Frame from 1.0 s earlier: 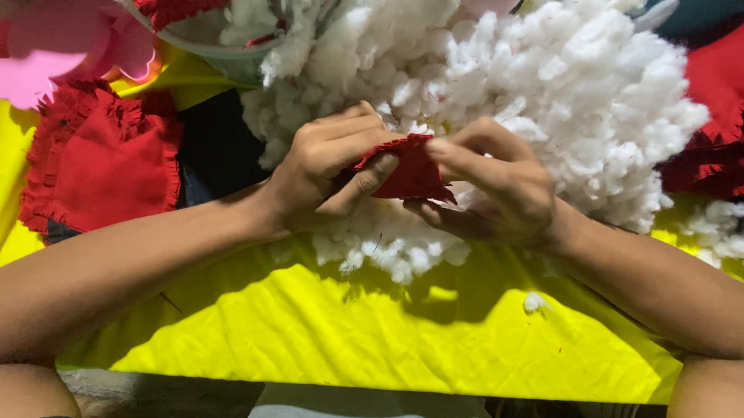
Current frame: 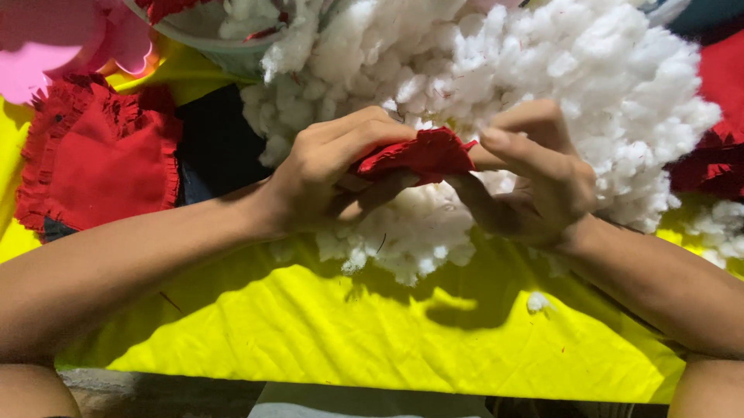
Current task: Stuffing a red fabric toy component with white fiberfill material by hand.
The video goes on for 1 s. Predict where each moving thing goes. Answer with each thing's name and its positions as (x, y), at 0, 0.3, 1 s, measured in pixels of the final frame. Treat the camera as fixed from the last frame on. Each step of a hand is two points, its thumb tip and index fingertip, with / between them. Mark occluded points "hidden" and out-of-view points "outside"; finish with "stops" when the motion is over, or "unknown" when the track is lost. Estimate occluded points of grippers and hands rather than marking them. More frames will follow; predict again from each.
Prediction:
right hand: (453, 164)/(492, 130) (412, 177)/(464, 110) (466, 174)/(544, 148)

